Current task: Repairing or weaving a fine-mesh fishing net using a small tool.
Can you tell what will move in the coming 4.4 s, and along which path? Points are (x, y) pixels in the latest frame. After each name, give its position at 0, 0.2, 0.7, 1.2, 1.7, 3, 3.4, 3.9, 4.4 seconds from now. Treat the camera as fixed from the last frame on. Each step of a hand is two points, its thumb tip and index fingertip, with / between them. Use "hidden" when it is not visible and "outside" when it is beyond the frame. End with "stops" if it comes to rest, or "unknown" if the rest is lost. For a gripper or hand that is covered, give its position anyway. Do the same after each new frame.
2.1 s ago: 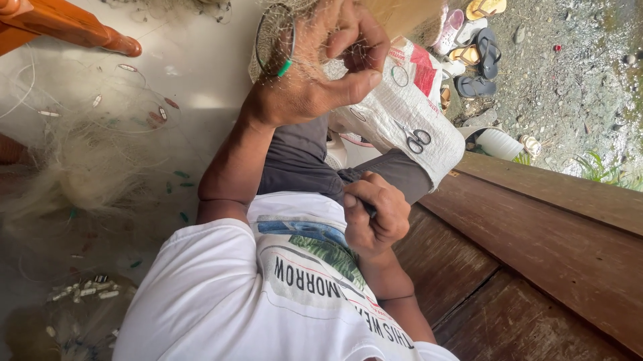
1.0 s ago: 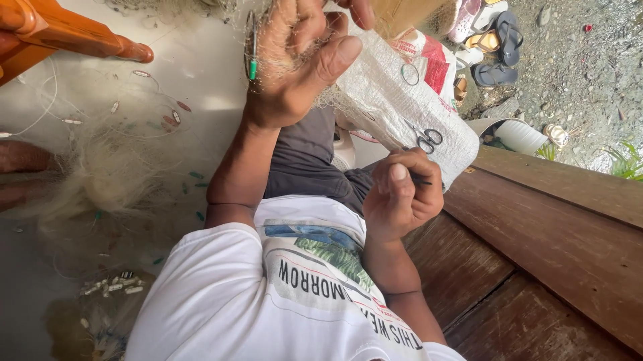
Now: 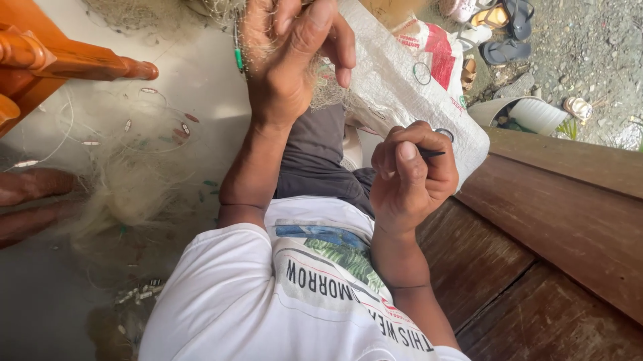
fine-mesh fishing net: (296, 60) (293, 61) (300, 58) (300, 55) (309, 58) (310, 60) (300, 65) (303, 58) (313, 50)
black netting needle: (427, 152) (428, 149) (409, 142) (409, 139) (440, 118) (378, 96) (393, 64) (416, 14) (447, 24)
left hand: (326, 17)/(301, 25) (334, 23)/(298, 30) (343, 53)/(290, 31) (350, 53)/(289, 26) (323, 42)/(310, 29) outside (224, 17)/outside (264, 21)/(232, 7) (306, 18)/(269, 12)
right hand: (407, 147)/(403, 143) (410, 141)/(406, 140) (395, 138)/(389, 134) (394, 138)/(386, 131) (423, 114)/(417, 110) (358, 92)/(378, 56) (278, 297)/(329, 281) outside (418, 10)/(409, 5)

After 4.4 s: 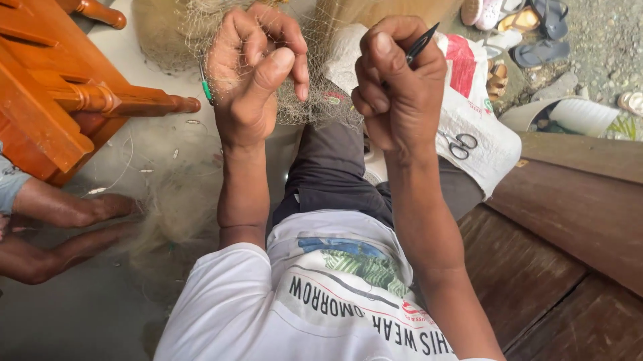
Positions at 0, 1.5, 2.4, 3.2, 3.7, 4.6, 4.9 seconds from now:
fine-mesh fishing net: (296, 85) (294, 90) (293, 92) (294, 91) (289, 88) (284, 88) (279, 91)
black netting needle: (415, 49) (438, 71) (431, 34) (403, 77) (403, 81) (391, 82) (393, 82)
left hand: (286, 60)/(255, 59) (258, 69)/(244, 66) (286, 71)/(261, 62) (290, 69)/(264, 62) (295, 70)/(268, 61) (305, 67)/(277, 47) (303, 64)/(290, 23)
right hand: (384, 41)/(379, 36) (425, 51)/(417, 48) (419, 32)/outside (377, 64)/(375, 56) (370, 63)/(370, 57) (359, 64)/(360, 57) (366, 62)/(366, 59)

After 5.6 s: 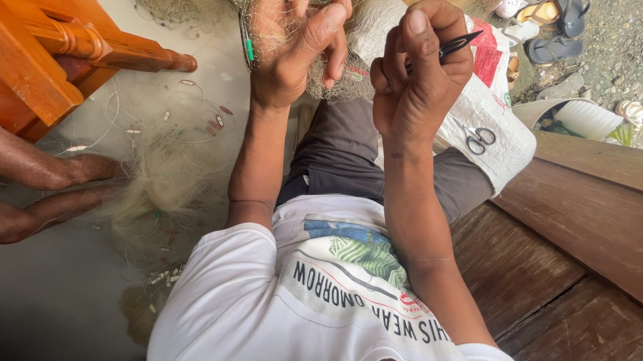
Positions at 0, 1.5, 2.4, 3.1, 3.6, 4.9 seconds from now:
fine-mesh fishing net: (306, 55) (321, 60) (333, 59) (339, 59) (331, 57) (327, 61)
black netting needle: hidden (445, 145) (431, 123) (395, 121) (384, 102) (384, 102)
left hand: (336, 19)/(325, 2) (356, 34)/(323, 28) (355, 24)/outside (362, 27)/(329, 26) (350, 21)/outside (340, 30)/(342, 7)
right hand: (421, 19)/(419, 24) (491, 132)/(479, 118) (435, 113)/(426, 102) (405, 99)/(395, 90) (403, 103)/(395, 95) (467, 144)/(474, 126)

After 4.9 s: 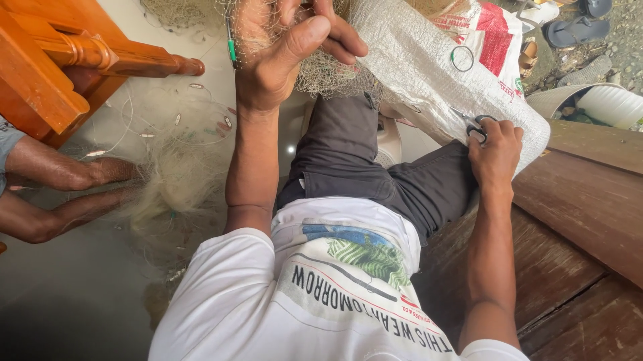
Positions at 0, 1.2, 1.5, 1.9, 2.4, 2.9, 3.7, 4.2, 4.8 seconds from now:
fine-mesh fishing net: (309, 60) (305, 62) (308, 69) (292, 72) (288, 74) (288, 74) (288, 73) (288, 74) (281, 72)
small black scissors: (474, 124) (543, 128) (477, 47) (398, 24) (388, 25) (389, 25) (386, 25) (384, 26) (520, 98)
left hand: (321, 28)/(321, 5) (325, 31)/(298, 21) (328, 52)/(295, 33) (320, 55)/(280, 34) (314, 56)/(273, 39) (317, 56)/(278, 41) (321, 56)/(289, 42) (317, 56)/(278, 39) (294, 58)/(255, 38)
right hand: (473, 139)/(481, 120) (531, 136)/(558, 115) (459, 51)/(483, 26) (387, 27)/(399, 2) (378, 33)/(388, 7) (379, 35)/(389, 11) (380, 36)/(385, 12) (377, 31)/(385, 10) (508, 107)/(530, 86)

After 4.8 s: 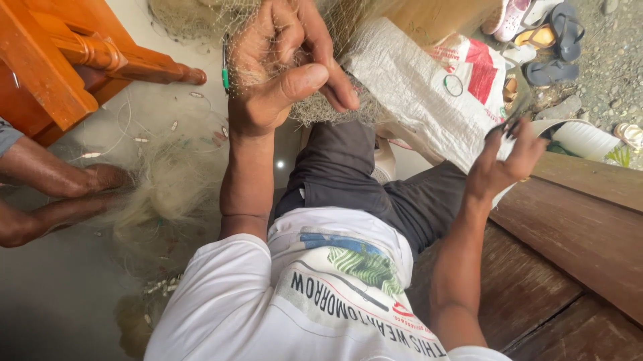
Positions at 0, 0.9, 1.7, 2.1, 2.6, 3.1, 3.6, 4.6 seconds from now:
fine-mesh fishing net: (301, 85) (325, 90) (351, 95) (347, 88) (346, 85) (334, 84) (322, 86) (346, 104)
black netting needle: hidden hidden hidden hidden hidden (517, 210) (482, 40) (498, 106)
small black scissors: (510, 122) (469, 143) stops
left hand: (315, 74)/(280, 53) (303, 57)/(266, 35) (306, 47)/(273, 20) (291, 52)/(253, 24) (293, 50)/(256, 27) (325, 51)/(287, 29) (321, 57)/(285, 37) (361, 70)/(369, 55)
right hand: (499, 130)/(520, 112) (368, 131)/(374, 115) (377, 116)/(377, 97) (363, 114)/(370, 97) (362, 117)/(364, 95) (508, 219)/(518, 202) (433, 43)/outside (455, 95)/(455, 91)

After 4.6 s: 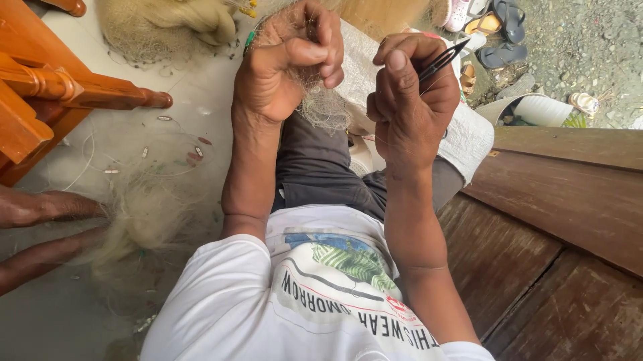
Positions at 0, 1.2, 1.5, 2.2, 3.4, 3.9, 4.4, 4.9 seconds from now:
fine-mesh fishing net: (309, 85) (292, 64) (295, 63) (294, 62) (285, 56) (288, 56) (292, 61) (300, 62)
black netting needle: (437, 65) (407, 77) (407, 69) (441, 112) hidden hidden hidden hidden
small black scissors: (434, 125) (434, 125) (434, 125) (434, 125) (434, 125) (412, 127) (429, 181) (390, 197)
left hand: (318, 53)/(322, 37) (350, 53)/(327, 32) (353, 52)/(305, 38) (360, 71)/(313, 53) (363, 65)/(308, 41) (371, 62)/(315, 40) (370, 59)/(313, 40) (369, 65)/(315, 44)
right hand: (399, 60)/(400, 59) (367, 58)/(373, 63) (365, 57)/(369, 58) (409, 100)/(412, 95) (428, 135)/(437, 116) (420, 141)/(421, 120) (421, 192)/(416, 165) (388, 209)/(385, 180)

